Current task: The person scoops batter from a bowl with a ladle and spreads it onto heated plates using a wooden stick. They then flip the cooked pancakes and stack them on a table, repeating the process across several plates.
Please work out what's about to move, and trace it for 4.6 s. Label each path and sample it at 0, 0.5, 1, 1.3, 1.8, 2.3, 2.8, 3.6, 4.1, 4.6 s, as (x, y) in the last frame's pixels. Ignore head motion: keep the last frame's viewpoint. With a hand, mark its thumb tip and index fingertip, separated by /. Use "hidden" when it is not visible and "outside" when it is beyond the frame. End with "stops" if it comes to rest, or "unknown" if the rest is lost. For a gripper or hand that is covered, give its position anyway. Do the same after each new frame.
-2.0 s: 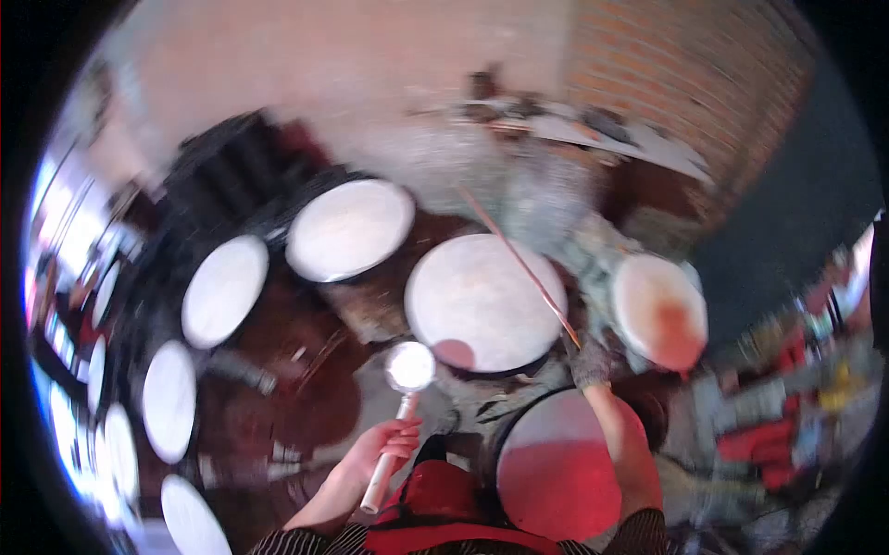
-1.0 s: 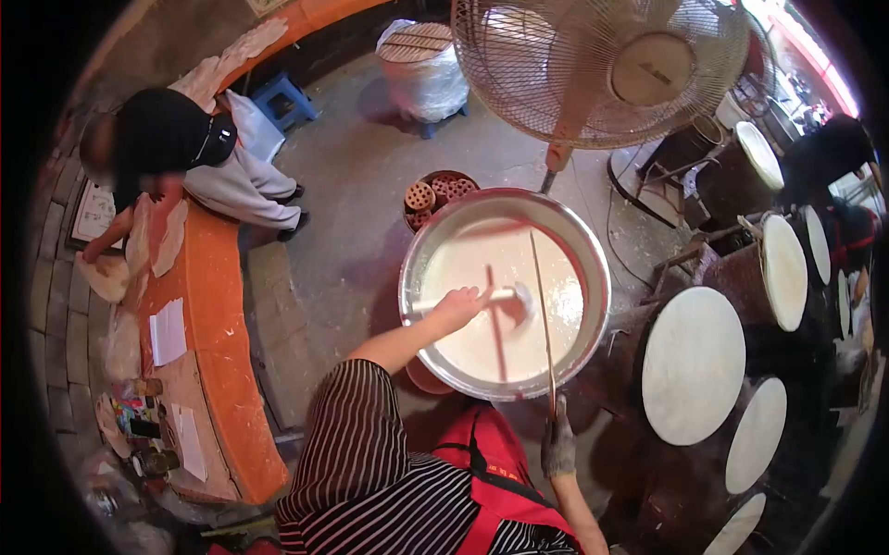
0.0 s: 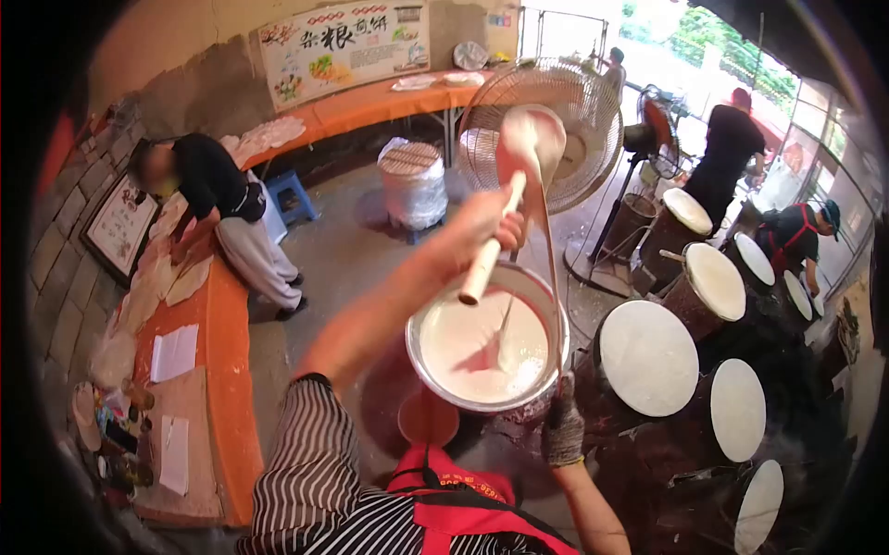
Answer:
metal ladle with pale handle: (513, 194) (480, 212) (607, 525) hidden hidden hidden hidden hidden hidden (578, 509)
long flat wooden stick: (556, 305) (538, 257) outside hidden outside outside outside outside outside outside
left hand: (509, 187)/(517, 198) (486, 217)/(477, 221) (594, 512)/(590, 503) unknown
right hand: (555, 403)/(567, 377) (503, 366)/(523, 348) outside outside outside outside outside outside outside outside

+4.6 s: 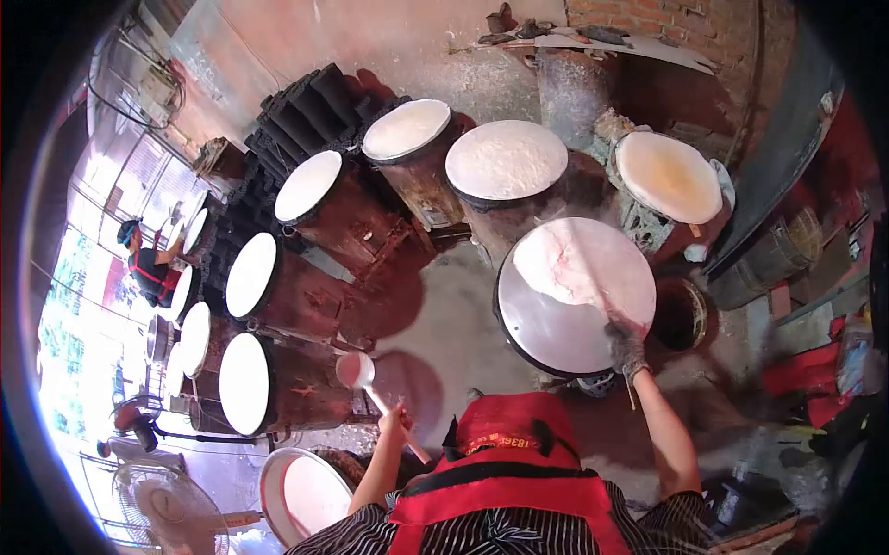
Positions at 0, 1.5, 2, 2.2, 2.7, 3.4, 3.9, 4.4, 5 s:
metal ladle with pale handle: (378, 402) (323, 372) (334, 376) (345, 375) (356, 394) (415, 346) (453, 365) (487, 335) (440, 327)
long flat wooden stick: (608, 316) (495, 264) (520, 341) (475, 306) (514, 345) (614, 366) (585, 336) (592, 370) (546, 372)
left hand: (400, 405)/(400, 410) (336, 379)/(339, 381) (348, 383)/(349, 386) (355, 383)/(360, 385) (370, 402)/(369, 408) (418, 351)/(421, 357) (453, 374)/(460, 377) (494, 343)/(491, 349) (445, 330)/(444, 335)
right hand: (607, 332)/(607, 321) (489, 269)/(485, 260) (511, 347)/(515, 342) (468, 324)/(474, 322) (512, 375)/(511, 379) (565, 371)/(577, 358) (572, 380)/(579, 370) (571, 411)/(578, 401) (530, 405)/(538, 396)

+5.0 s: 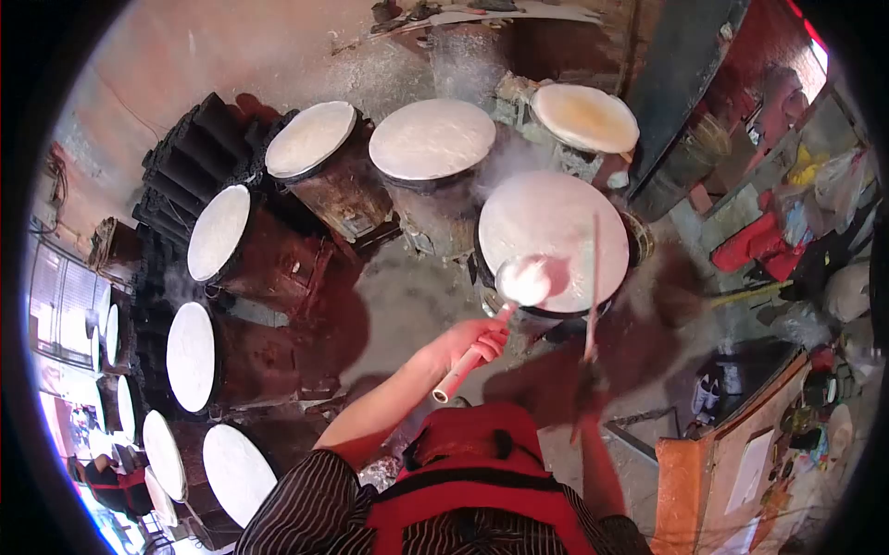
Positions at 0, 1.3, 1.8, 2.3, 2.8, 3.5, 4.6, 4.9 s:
metal ladle with pale handle: (495, 325) (217, 207) (207, 195) (224, 146) (291, 57) (288, 59) (240, 164) (228, 176)
long flat wooden stick: (590, 326) (270, 167) (247, 173) outside (635, 98) (584, 139) (315, 137) (293, 141)
thin round pancake: (310, 139) (310, 139) (300, 142) (411, 37) (602, 84) (607, 131) stops
left hand: (502, 326)/(503, 331) (220, 203)/(223, 204) (209, 192)/(210, 195) (227, 144)/(227, 145) (284, 57)/(291, 53) (293, 57)/(296, 56) (245, 160)/(244, 165) (235, 172)/(233, 178)
right hand: (593, 363)/(593, 352) (298, 180)/(305, 174) (270, 161)/(274, 159) (402, 2)/(410, 4) (622, 93)/(617, 95) (582, 125)/(577, 132) (313, 141)/(315, 139) (291, 148)/(295, 144)

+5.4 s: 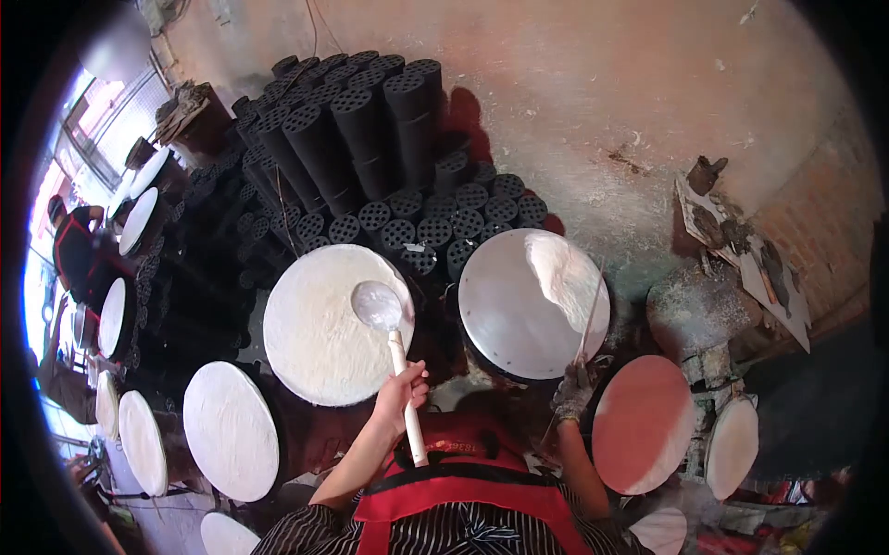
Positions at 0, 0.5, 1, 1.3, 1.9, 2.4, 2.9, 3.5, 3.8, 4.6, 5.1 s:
metal ladle with pale handle: (399, 361) (394, 460) outside hidden outside (318, 457) (273, 490) (315, 496) (331, 495) (461, 488) (483, 465)
long flat wooden stick: (582, 347) (594, 329) (598, 331) (585, 337) (622, 357) (550, 394) (449, 355) (501, 399) (468, 389) (599, 365) (562, 382)
left hand: (421, 365)/(415, 369) (438, 483)/(452, 497) unknown
right hand: (569, 367)/(572, 354) (593, 358)/(590, 350) (605, 350)/(600, 342) (617, 362)/(608, 349) (610, 388)/(604, 381) (530, 423)/(522, 418) (444, 365)/(428, 366) (494, 406)/(486, 404) (477, 413)/(475, 410) (586, 380)/(585, 374) (564, 414)/(570, 401)

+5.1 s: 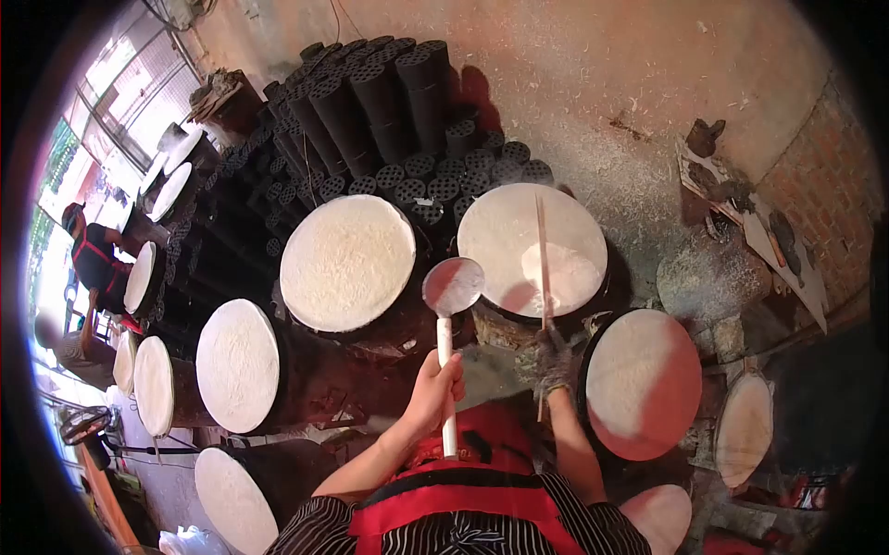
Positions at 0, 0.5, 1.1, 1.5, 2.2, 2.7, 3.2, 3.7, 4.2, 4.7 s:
metal ladle with pale handle: (444, 344) (449, 356) (508, 313) (459, 353) (256, 475) (230, 465) (236, 519) outside outside outside
long flat wooden stick: (545, 302) (564, 301) (523, 327) (511, 343) (271, 374) (259, 254) (170, 281) (108, 367) (168, 392) (201, 413)
thin round pancake: (347, 262) (347, 262) (347, 262) (347, 262) (347, 262) (352, 288) (263, 306) (131, 406) (159, 399) (159, 399)
left hand: (458, 357)/(460, 359) (458, 359)/(461, 361) (512, 307)/(510, 313) (469, 351)/(469, 356) (262, 472)/(264, 477) (231, 461)/(232, 458) (234, 514)/(236, 512) outside outside outside
right hand: (545, 335)/(554, 325) (556, 334)/(561, 325) (531, 380)/(522, 390) (532, 402)/(544, 386) (302, 381)/(300, 352) (308, 301)/(313, 298) (181, 313)/(187, 308) (110, 382)/(115, 387) (176, 416)/(184, 419) (215, 432)/(223, 435)

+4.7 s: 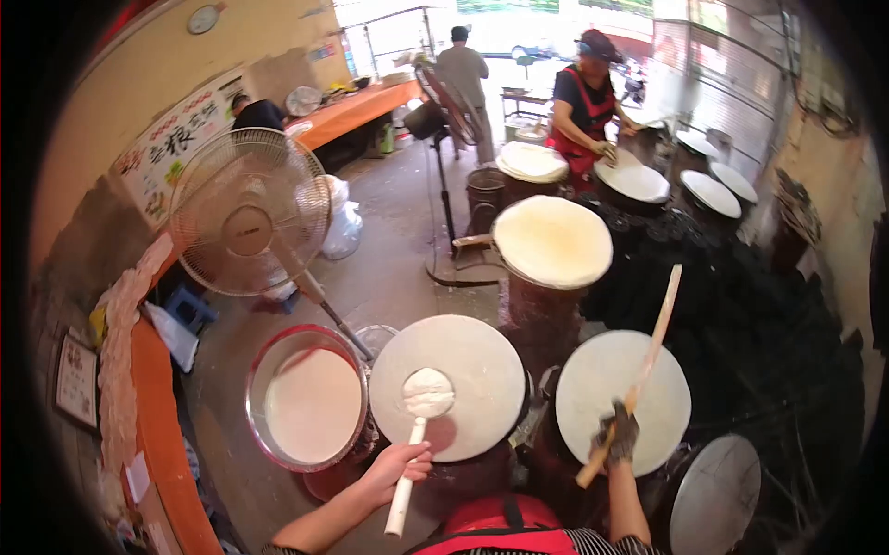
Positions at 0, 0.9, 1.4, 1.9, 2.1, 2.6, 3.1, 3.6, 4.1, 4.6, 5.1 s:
metal ladle with pale handle: (415, 441) (775, 521) (797, 491) (726, 501) (707, 509) (671, 503) (653, 542) outside outside outside outside
long flat wooden stick: (639, 382) outside (749, 543) (727, 538) (743, 504) (731, 522) (740, 546) (745, 548) (749, 539) (740, 522) (732, 532)
left hand: (426, 445)/(422, 450) (769, 529)/(770, 521) (784, 500)/(788, 494) (728, 500)/(724, 509) (707, 516)/(699, 524) (677, 514)/(671, 514) (663, 545)/(658, 551) outside outside outside outside
right hand: (620, 404)/(616, 414) outside outside/(736, 554) (711, 544)/(714, 543) (733, 505)/(736, 506) (716, 532)/(718, 530) (727, 551)/(729, 545) (740, 554)/(736, 550) (742, 548)/(744, 538) outside/(730, 554) outside/(717, 554)

